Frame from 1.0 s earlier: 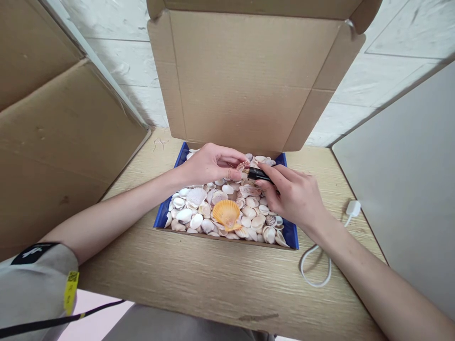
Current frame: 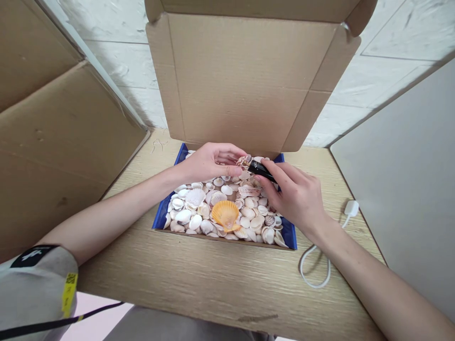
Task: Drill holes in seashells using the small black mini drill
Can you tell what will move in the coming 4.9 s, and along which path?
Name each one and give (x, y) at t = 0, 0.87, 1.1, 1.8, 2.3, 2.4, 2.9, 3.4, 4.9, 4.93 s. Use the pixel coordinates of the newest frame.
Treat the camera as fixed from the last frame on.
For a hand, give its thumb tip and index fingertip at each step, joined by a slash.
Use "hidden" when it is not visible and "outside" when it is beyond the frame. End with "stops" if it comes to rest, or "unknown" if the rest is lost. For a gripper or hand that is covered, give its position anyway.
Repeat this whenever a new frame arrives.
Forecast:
small black mini drill with white cord: (264, 172) (267, 169) (267, 169) (267, 169) (268, 166) (268, 166) (270, 169) (269, 169) (272, 166) (272, 166)
small pinkish-white seashell: (244, 162) (234, 149) (234, 151) (235, 151) (236, 155) (238, 155) (239, 158) (240, 154) (235, 163) (235, 163)
left hand: (244, 174)/(247, 159) (241, 157)/(239, 146) (243, 159)/(240, 147) (243, 162)/(241, 149) (243, 164)/(242, 155) (243, 158)/(245, 153) (239, 162)/(245, 160) (244, 155)/(247, 157) (243, 157)/(244, 168) (243, 157)/(246, 167)
right hand: (259, 177)/(262, 162) (261, 174)/(266, 159) (261, 174)/(265, 160) (262, 174)/(265, 160) (266, 172)/(265, 158) (265, 172)/(265, 158) (265, 172)/(266, 160) (264, 173)/(264, 161) (270, 168)/(267, 157) (270, 168)/(267, 157)

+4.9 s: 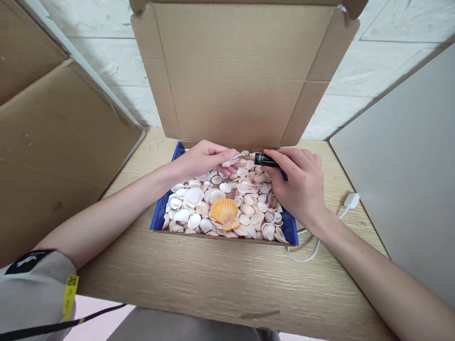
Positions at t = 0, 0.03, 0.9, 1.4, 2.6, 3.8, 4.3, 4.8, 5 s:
small black mini drill with white cord: (270, 161) (270, 161) (270, 165) (270, 163) (272, 164) (265, 170) (261, 172) (263, 168) (265, 168)
small pinkish-white seashell: (232, 160) (232, 160) (234, 162) (235, 165) (234, 167) (234, 172) (236, 167) (233, 155) (227, 147)
left hand: (240, 153)/(242, 164) (240, 154)/(243, 163) (242, 165)/(248, 160) (238, 172)/(242, 160) (241, 176)/(246, 164) (239, 181)/(247, 179) (241, 176)/(253, 160) (238, 162)/(242, 149) (235, 155)/(237, 143)
right hand: (268, 163)/(264, 152) (268, 163)/(264, 152) (266, 167)/(263, 157) (271, 166)/(263, 157) (274, 168)/(265, 157) (262, 174)/(256, 162) (255, 177)/(254, 163) (258, 171)/(260, 159) (260, 170)/(262, 158)

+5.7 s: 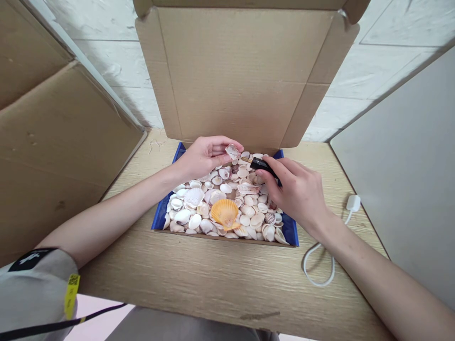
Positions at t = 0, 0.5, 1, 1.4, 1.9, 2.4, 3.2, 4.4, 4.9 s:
small pinkish-white seashell: (232, 152) (234, 155) (236, 166) (237, 166) (237, 162) (239, 163) (240, 158) (238, 165) (240, 167)
left hand: (238, 160)/(244, 151) (238, 160)/(246, 148) (241, 168)/(245, 170) (241, 169)/(244, 172) (242, 165)/(249, 160) (244, 168)/(248, 167) (243, 166)/(248, 152) (241, 174)/(250, 165) (242, 178)/(250, 160)
right hand: (261, 171)/(263, 159) (262, 169)/(265, 158) (269, 168)/(265, 159) (270, 168)/(265, 159) (267, 170)/(264, 159) (270, 168)/(266, 158) (264, 171)/(264, 160) (262, 173)/(261, 160) (259, 176)/(258, 164)

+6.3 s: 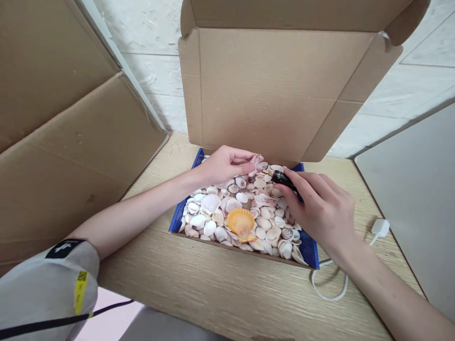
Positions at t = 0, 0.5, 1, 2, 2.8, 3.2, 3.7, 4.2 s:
small pinkish-white seashell: (256, 163) (254, 162) (256, 165) (262, 167) (260, 175) (259, 170) (259, 174) (259, 174)
left hand: (264, 167)/(267, 162) (259, 161)/(266, 157) (261, 166)/(267, 157) (265, 175)/(271, 162) (266, 175)/(268, 182) (264, 169)/(266, 175) (266, 175)/(263, 184) (263, 180)/(264, 180)
right hand: (279, 187)/(282, 173) (282, 185)/(286, 171) (282, 185)/(286, 171) (282, 185)/(284, 169) (287, 183)/(288, 169) (285, 181)/(289, 165) (283, 183)/(287, 169) (283, 184)/(286, 171)

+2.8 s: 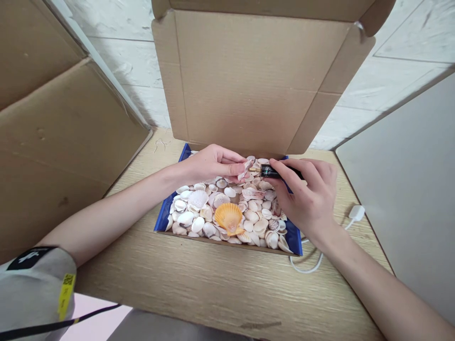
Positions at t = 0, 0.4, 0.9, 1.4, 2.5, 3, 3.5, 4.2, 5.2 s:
small black mini drill with white cord: (277, 172) (278, 170) (277, 173) (277, 174) (276, 174) (274, 175) stops
left hand: (251, 169)/(254, 176) (249, 163)/(252, 169) (250, 169)/(249, 178) (248, 174)/(250, 174) (249, 173)/(251, 177) (251, 177)/(249, 182) (249, 179)/(250, 183) (250, 180)/(258, 168) (250, 183)/(258, 166)
right hand: (272, 176)/(272, 162) (270, 174)/(274, 158) (269, 176)/(272, 163) (269, 177)/(271, 164) (268, 178)/(271, 164) (265, 180)/(269, 166) (265, 182)/(268, 167) (262, 182)/(264, 170) (265, 180)/(265, 164)

